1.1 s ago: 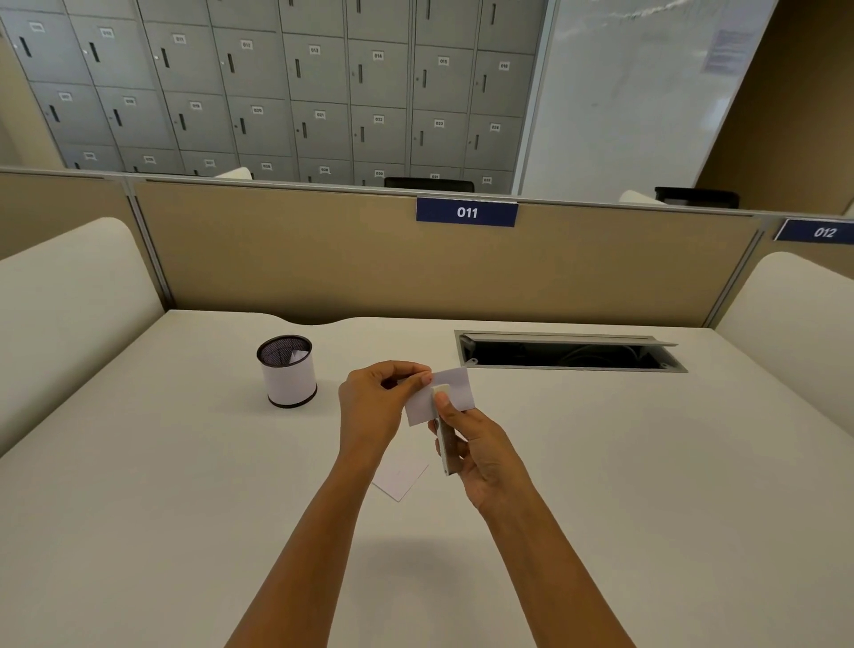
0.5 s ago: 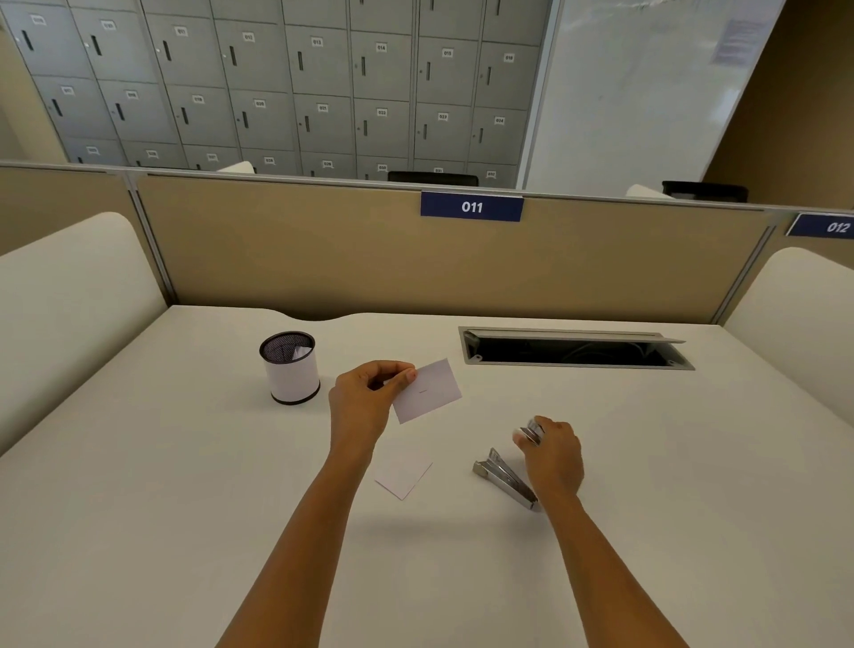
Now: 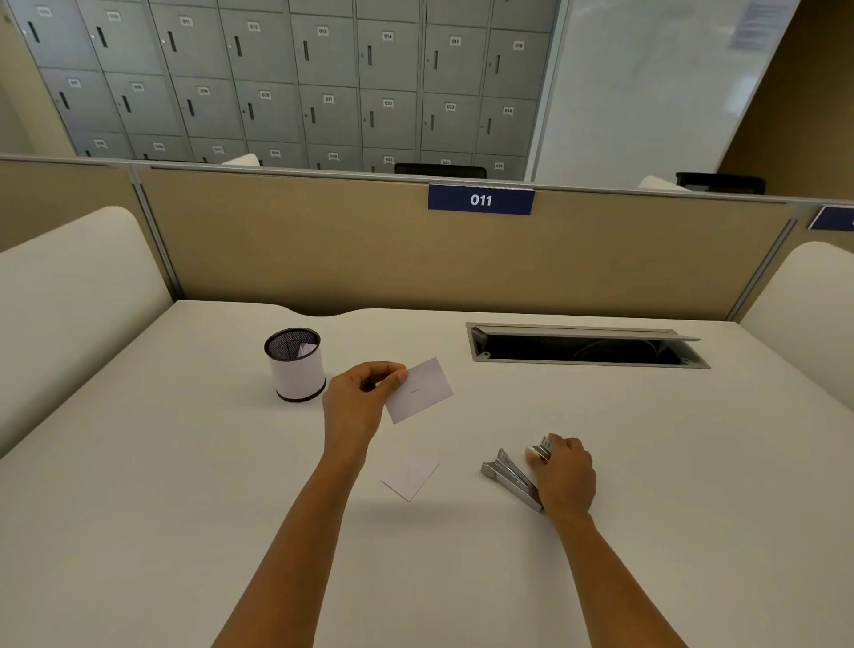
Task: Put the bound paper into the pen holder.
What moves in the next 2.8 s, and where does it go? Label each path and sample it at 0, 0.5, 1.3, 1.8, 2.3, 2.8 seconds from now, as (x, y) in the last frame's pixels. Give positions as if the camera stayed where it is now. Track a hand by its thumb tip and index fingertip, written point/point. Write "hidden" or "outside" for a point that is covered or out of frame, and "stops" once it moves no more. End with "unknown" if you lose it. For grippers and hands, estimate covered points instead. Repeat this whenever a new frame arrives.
small folded white paper: (419, 390) (413, 395) (392, 405) (374, 396) (279, 326) hidden
small folded white paper: (410, 476) (418, 467) (400, 410) (371, 391) (279, 321) hidden
silver metal stapler: (547, 452) (558, 465) stops
left hand: (397, 368)/(396, 362) (395, 376)/(393, 371) (380, 388)/(385, 383) (361, 393)/(354, 383) (265, 314)/(261, 311) (298, 338)/(286, 339)
right hand: (534, 450)/(553, 439) (404, 470)/(429, 440) (404, 407)/(408, 401) (406, 394)/(409, 395) (415, 439)/(422, 424) (413, 441)/(421, 425)

